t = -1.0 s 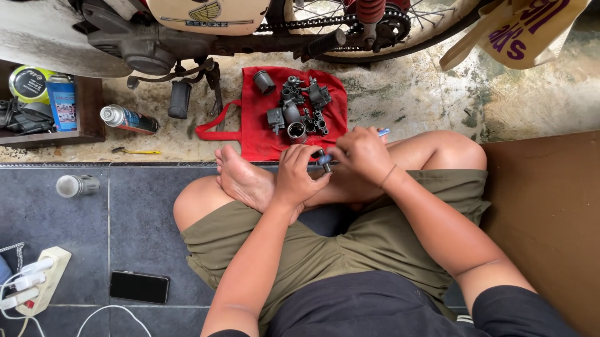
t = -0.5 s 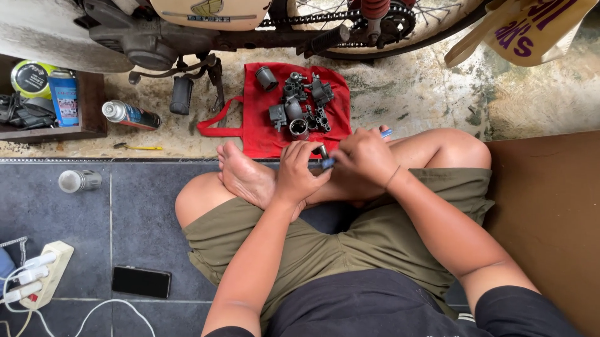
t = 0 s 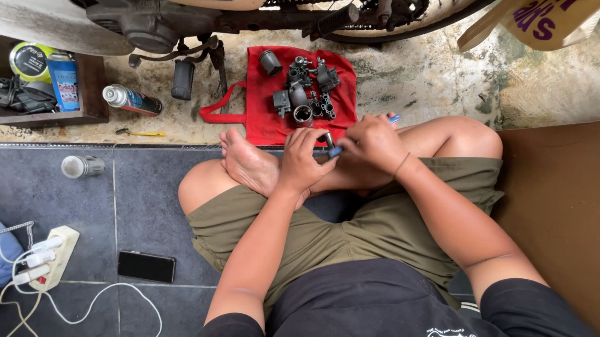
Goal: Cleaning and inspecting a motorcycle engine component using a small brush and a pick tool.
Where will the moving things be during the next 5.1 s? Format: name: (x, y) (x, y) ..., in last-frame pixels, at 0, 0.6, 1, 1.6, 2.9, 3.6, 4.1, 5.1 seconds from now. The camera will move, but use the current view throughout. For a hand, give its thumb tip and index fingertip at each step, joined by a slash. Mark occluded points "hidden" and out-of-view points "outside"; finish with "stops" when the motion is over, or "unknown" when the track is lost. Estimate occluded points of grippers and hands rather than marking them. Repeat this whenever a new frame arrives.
blue toothbrush: (364, 136) (356, 135) (345, 144) (358, 131) (358, 137) (359, 141) (359, 136) (368, 130)
right hand: (341, 142)/(354, 143) (340, 153)/(344, 142) (332, 154)/(332, 145) (335, 139)/(346, 141) (333, 147)/(346, 148) (332, 154)/(344, 150) (333, 145)/(344, 141) (343, 139)/(357, 135)

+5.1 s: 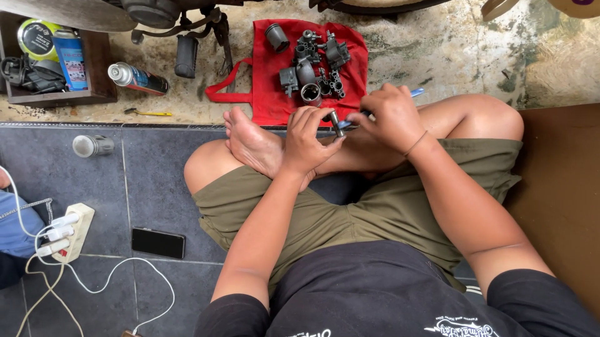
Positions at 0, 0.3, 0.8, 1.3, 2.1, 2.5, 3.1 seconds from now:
blue toothbrush: (378, 110) (381, 107) (374, 115) (374, 108) (373, 116) (374, 111) (367, 117)
right hand: (351, 119)/(366, 114) (350, 118)/(366, 114) (344, 129)/(358, 122) (341, 121)/(358, 115) (343, 128)/(357, 122) (345, 123)/(360, 118) (338, 131)/(352, 124)

